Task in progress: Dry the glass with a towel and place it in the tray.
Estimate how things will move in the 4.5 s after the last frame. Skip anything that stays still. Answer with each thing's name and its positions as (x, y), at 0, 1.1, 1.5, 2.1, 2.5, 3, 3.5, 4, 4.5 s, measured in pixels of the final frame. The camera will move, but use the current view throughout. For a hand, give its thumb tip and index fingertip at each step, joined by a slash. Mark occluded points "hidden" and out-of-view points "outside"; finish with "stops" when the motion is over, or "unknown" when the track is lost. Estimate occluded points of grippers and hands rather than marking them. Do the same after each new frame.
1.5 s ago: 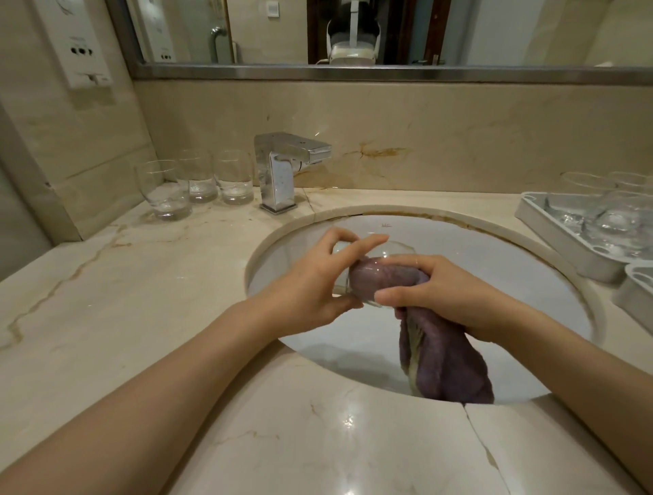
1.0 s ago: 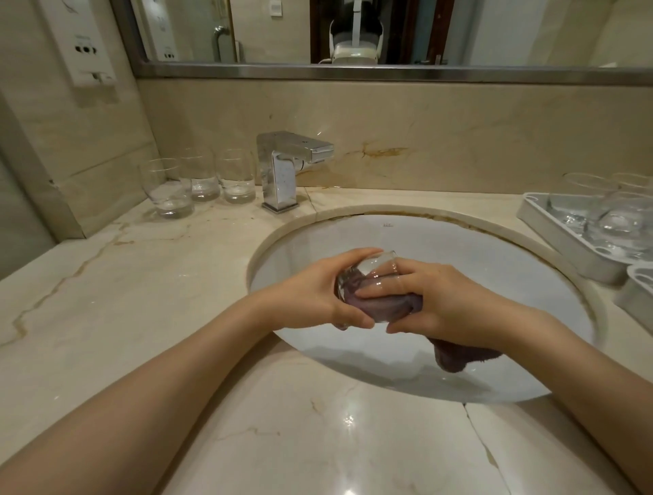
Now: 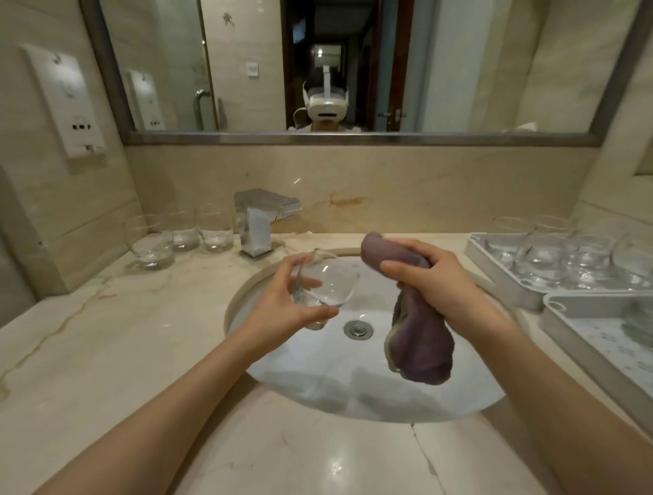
purple towel: (416, 322) outside outside (407, 298) (225, 261) (204, 254) (219, 235) (354, 275) (377, 316)
clear drinking glass: (324, 286) (611, 307) (613, 312) hidden hidden hidden hidden hidden (588, 294)
clear drinking glass: (150, 243) (150, 243) (150, 243) (150, 243) (150, 243) (159, 233) (150, 208) (316, 232) (350, 282)
left hand: (337, 310)/(319, 253) (651, 320)/(586, 265) (620, 327)/(580, 259) (298, 264)/(292, 227) (149, 247)/(123, 228) (180, 235)/(119, 207) (167, 193)/(108, 180) (317, 185)/(297, 204) (366, 255)/(342, 255)
right hand: (380, 267)/(378, 240) outside outside (327, 241)/(316, 214) (173, 216)/(161, 195) (167, 213)/(166, 197) (186, 186)/(185, 154) (354, 229)/(354, 180) (375, 236)/(369, 229)

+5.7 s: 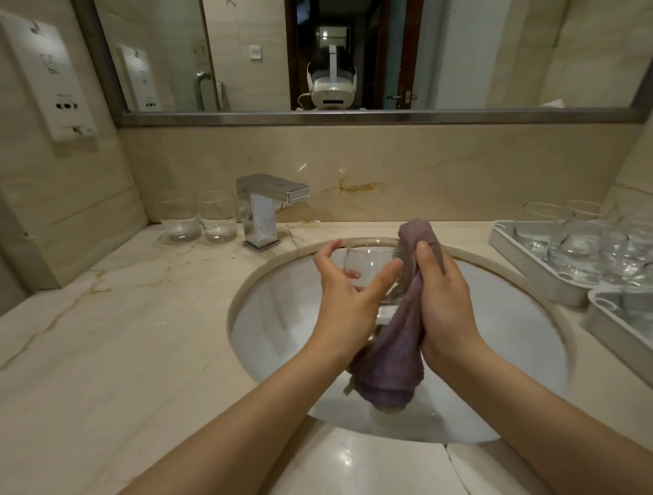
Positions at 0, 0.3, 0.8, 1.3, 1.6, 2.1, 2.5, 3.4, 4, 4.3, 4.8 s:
purple towel: (400, 332) (382, 313) (397, 333) (403, 330) (403, 329) (397, 327) (392, 331) (400, 329) (406, 337) (397, 327) (409, 340)
clear drinking glass: (371, 284) (354, 280) (371, 286) (379, 286) (375, 286) (368, 281) (364, 283) (374, 276) (387, 283) (364, 283) (391, 285)
left hand: (396, 258)/(349, 234) (357, 255)/(340, 249) (392, 258)/(347, 242) (384, 254)/(363, 250) (404, 254)/(353, 249) (366, 252)/(352, 247) (375, 249)/(332, 247) (394, 251)/(352, 239) (432, 276)/(372, 249) (380, 256)/(347, 239) (419, 277)/(374, 246)
right hand: (416, 242)/(406, 231) (379, 251)/(389, 224) (412, 248)/(403, 235) (414, 248)/(401, 242) (413, 245)/(404, 230) (401, 246)/(390, 237) (397, 248)/(395, 228) (414, 240)/(402, 229) (424, 249)/(404, 246) (400, 241)/(393, 223) (423, 246)/(403, 245)

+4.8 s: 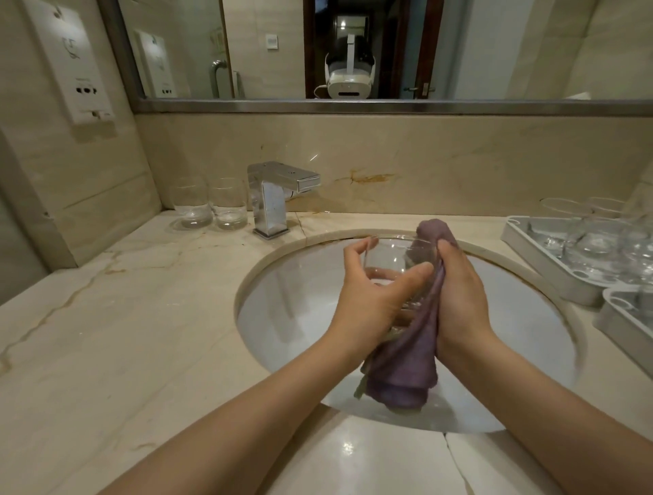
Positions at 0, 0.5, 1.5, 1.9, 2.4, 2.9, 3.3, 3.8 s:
purple towel: (414, 332) (388, 296) (389, 278) (407, 343) (395, 278) (408, 338) (381, 282) (401, 340)
clear drinking glass: (398, 276) (364, 269) (360, 266) (397, 279) (367, 274) (395, 277) (355, 271) (393, 275)
left hand: (427, 268)/(383, 236) (360, 238)/(353, 241) (356, 237)/(351, 242) (441, 272)/(383, 240) (357, 241)/(364, 252) (431, 270)/(368, 241) (352, 241)/(359, 252) (438, 275)/(367, 239)
right hand: (433, 237)/(413, 236) (386, 247)/(397, 217) (376, 256)/(394, 214) (416, 253)/(401, 251) (385, 260)/(400, 220) (428, 246)/(407, 242) (368, 268)/(383, 221) (414, 260)/(393, 255)

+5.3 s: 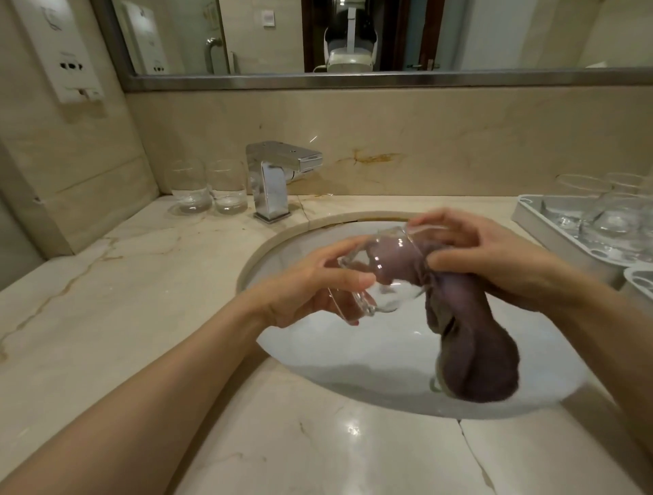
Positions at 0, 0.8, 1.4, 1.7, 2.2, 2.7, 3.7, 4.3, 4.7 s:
purple towel: (461, 316) (433, 349) (435, 355) (406, 308) (427, 349) (430, 351) (429, 346) (430, 349) (409, 311)
clear drinking glass: (380, 272) (363, 296) (370, 298) (358, 284) (371, 285) (371, 296) (369, 283) (373, 291) (358, 285)
left hand: (372, 290)/(395, 245) (370, 308)/(379, 251) (357, 320)/(385, 242) (351, 326)/(377, 255) (355, 313)/(378, 236) (358, 324)/(380, 254) (356, 317)/(378, 238) (354, 317)/(385, 248) (353, 325)/(374, 250)
right hand: (424, 276)/(403, 235) (365, 336)/(352, 295) (361, 328)/(350, 300) (378, 322)/(350, 291) (364, 315)/(352, 284) (365, 325)/(352, 295) (366, 318)/(353, 284) (367, 308)/(355, 291) (371, 329)/(347, 290)

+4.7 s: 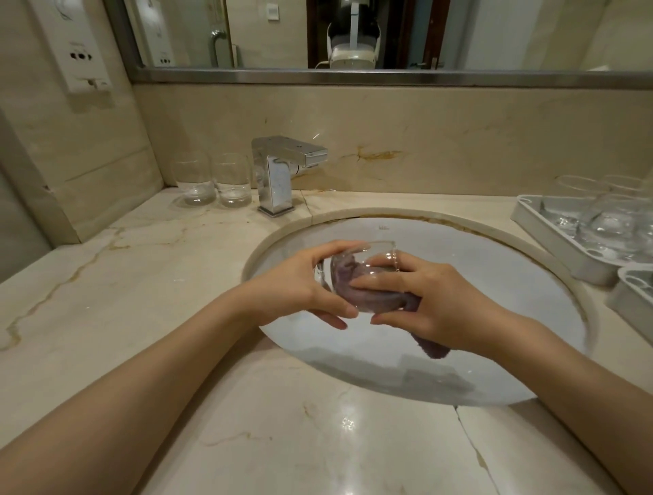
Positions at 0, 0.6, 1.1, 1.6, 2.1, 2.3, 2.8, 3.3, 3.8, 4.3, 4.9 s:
purple towel: (410, 304) (428, 341) (434, 345) (413, 308) (429, 346) (408, 309) (431, 346) (434, 348) (406, 308) (437, 343) (430, 350)
clear drinking glass: (361, 278) (366, 281) (373, 284) (364, 285) (365, 280) (363, 284) (369, 280) (367, 286) (359, 280) (375, 283) (365, 284)
right hand: (372, 321)/(350, 283) (364, 316)/(352, 285) (367, 319)/(354, 283) (368, 327)/(347, 282) (366, 319)/(351, 286) (378, 328)/(351, 289) (363, 311)/(357, 279) (365, 322)/(351, 286) (375, 322)/(350, 284) (368, 303)/(360, 279) (363, 324)/(348, 288)

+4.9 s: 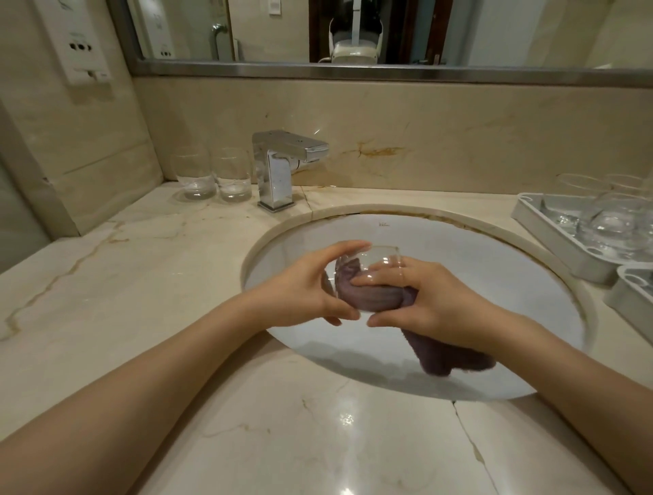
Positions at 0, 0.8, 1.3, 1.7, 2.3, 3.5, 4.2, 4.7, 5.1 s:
purple towel: (428, 345) (430, 342) (400, 296) (430, 335) (413, 319) (416, 325) (410, 321) (445, 298) (479, 288)
clear drinking glass: (364, 279) (368, 279) (361, 270) (372, 277) (363, 278) (354, 279) (357, 279) (359, 251) (360, 219)
left hand: (359, 314)/(378, 241) (360, 312)/(380, 237) (355, 309)/(381, 231) (352, 304)/(383, 236) (361, 315)/(377, 232) (351, 306)/(370, 234) (356, 298)/(371, 243) (356, 288)/(356, 204) (372, 250)/(350, 198)
right hand: (362, 319)/(347, 283) (360, 315)/(354, 279) (375, 310)/(352, 269) (371, 299)/(355, 276) (356, 319)/(342, 276) (362, 324)/(341, 283) (363, 321)/(342, 272) (397, 271)/(384, 228) (427, 223)/(431, 186)

